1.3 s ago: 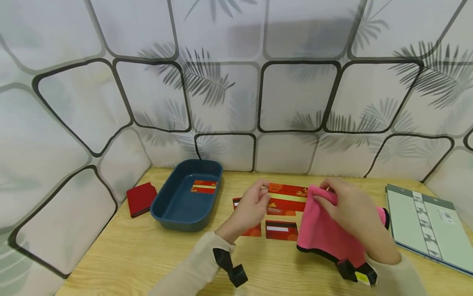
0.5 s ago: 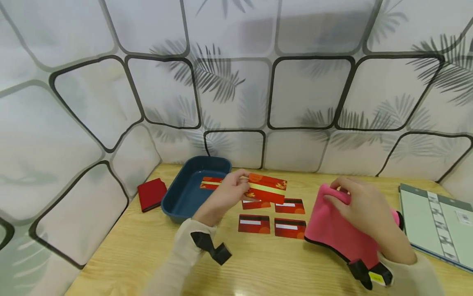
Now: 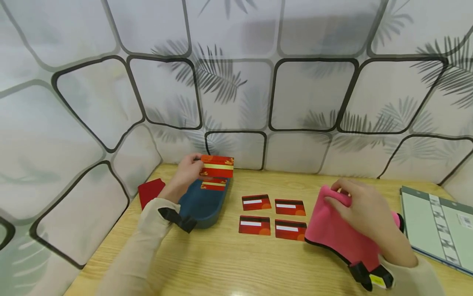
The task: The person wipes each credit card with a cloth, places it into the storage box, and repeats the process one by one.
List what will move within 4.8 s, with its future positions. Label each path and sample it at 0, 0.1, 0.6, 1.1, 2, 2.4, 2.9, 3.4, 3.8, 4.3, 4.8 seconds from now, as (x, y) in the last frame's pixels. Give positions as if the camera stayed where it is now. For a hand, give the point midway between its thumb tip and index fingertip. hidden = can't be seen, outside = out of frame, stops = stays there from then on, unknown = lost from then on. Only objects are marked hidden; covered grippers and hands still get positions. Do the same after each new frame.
red credit card: (217, 167) (209, 167) (204, 175) (214, 182) stops
left hand: (205, 163) (198, 164) (195, 172) (202, 176) (221, 168) (241, 187) (250, 197) (250, 199) (251, 200) (248, 201) (249, 191)
right hand: (328, 197) (327, 197) (327, 197) (327, 198) (325, 198) (321, 202) (320, 203) stops

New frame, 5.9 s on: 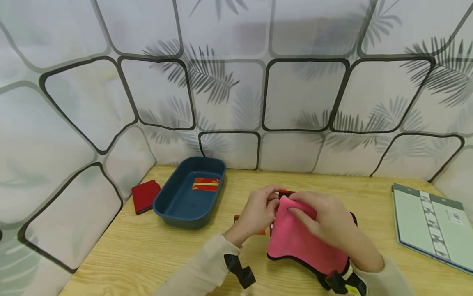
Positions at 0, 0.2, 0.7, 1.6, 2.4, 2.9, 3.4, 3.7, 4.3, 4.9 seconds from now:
pink cloth with black trim: (307, 237) (309, 235) (311, 236) (318, 235) (332, 229) (332, 226) (333, 226) (329, 229) (324, 238) (313, 244)
red credit card: (285, 193) (286, 194) (288, 197) (284, 203) (286, 200) (284, 192) (287, 185) (279, 187) (282, 199) (290, 201)
left hand: (283, 194) (287, 198) (287, 199) (281, 198) (271, 190) (269, 187) (279, 191) (268, 190) (268, 194) (280, 207)
right hand: (287, 204) (288, 204) (294, 208) (299, 206) (315, 198) (316, 196) (317, 196) (314, 199) (302, 210) (291, 217)

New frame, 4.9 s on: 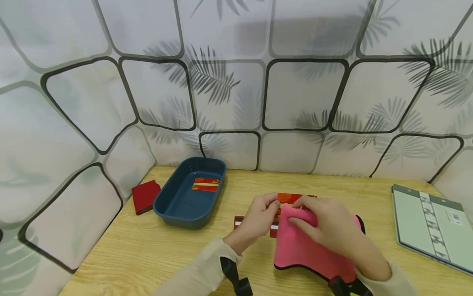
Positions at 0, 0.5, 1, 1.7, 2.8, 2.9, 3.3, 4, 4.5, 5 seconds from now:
pink cloth with black trim: (314, 244) (320, 244) (327, 245) (340, 236) (341, 230) (338, 231) (329, 230) (322, 232) stops
red credit card: (290, 201) (291, 204) (290, 210) (293, 208) (289, 205) (284, 200) (243, 178) (191, 171) (204, 181) (206, 183)
left hand: (281, 207) (297, 206) (293, 206) (286, 199) (276, 197) (272, 194) (233, 172) (182, 163) (191, 173) (194, 175)
right hand: (291, 217) (299, 217) (305, 216) (318, 208) (324, 200) (321, 201) (312, 202) (308, 202) (307, 201) (304, 199)

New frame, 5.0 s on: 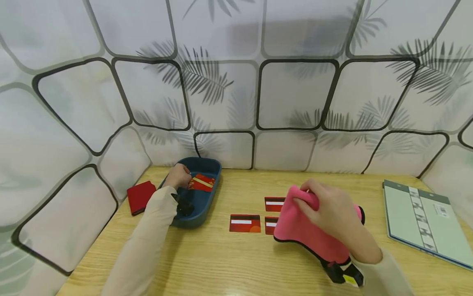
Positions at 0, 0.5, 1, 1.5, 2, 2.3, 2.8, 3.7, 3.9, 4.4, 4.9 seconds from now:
pink cloth with black trim: (312, 225) (323, 221) (329, 222) (328, 225) (325, 225) (322, 226) (319, 229) (310, 234) (311, 233) (311, 232) (308, 231)
red credit card: (277, 204) (277, 204) (277, 204) (277, 204) (280, 204) (278, 203) (269, 192) (287, 193) stops
left hand: (189, 175) (206, 167) (245, 186) (267, 198) (270, 202) (269, 202) (263, 197) (280, 195) (286, 200) (290, 203) (287, 204)
right hand: (297, 196) (310, 192) (317, 191) (314, 194) (311, 194) (309, 196) (305, 198) (290, 205) (293, 205) stops

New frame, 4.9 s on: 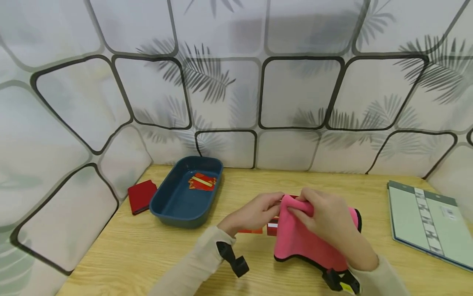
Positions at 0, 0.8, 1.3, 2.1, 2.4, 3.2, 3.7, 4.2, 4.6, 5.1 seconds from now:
pink cloth with black trim: (311, 234) (320, 232) (326, 228) (331, 224) (330, 225) (303, 239) (304, 235) (306, 234) (312, 233) (319, 229)
red credit card: (288, 197) (285, 202) (283, 200) (273, 190) (272, 184) (282, 195) (283, 195) (283, 195) (281, 199) (284, 199)
left hand: (290, 206) (272, 205) (265, 204) (263, 186) (260, 181) (275, 199) (282, 202) (283, 202) (280, 200) (276, 198)
right hand: (296, 209) (301, 202) (309, 199) (315, 195) (315, 195) (286, 209) (285, 205) (287, 204) (294, 201) (303, 197)

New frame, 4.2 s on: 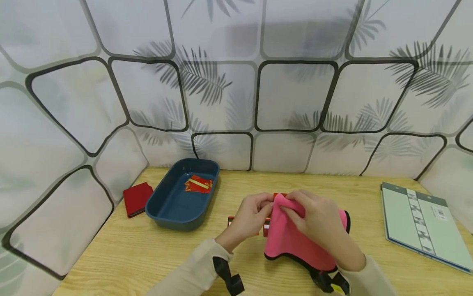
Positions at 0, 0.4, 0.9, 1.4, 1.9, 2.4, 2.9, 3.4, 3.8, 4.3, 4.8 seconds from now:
pink cloth with black trim: (302, 234) (307, 233) (315, 229) (324, 225) (334, 221) (330, 222) (325, 223) (322, 223) stops
red credit card: (279, 196) (277, 200) (280, 199) (281, 195) (280, 197) (265, 181) (214, 163) (194, 172) (196, 179) stops
left hand: (279, 203) (276, 201) (272, 200) (268, 198) (266, 196) (249, 179) (202, 160) (185, 170) (186, 175) (189, 181) (189, 174)
right hand: (283, 204) (289, 202) (298, 198) (309, 191) (321, 187) (315, 190) (310, 192) (306, 193) stops

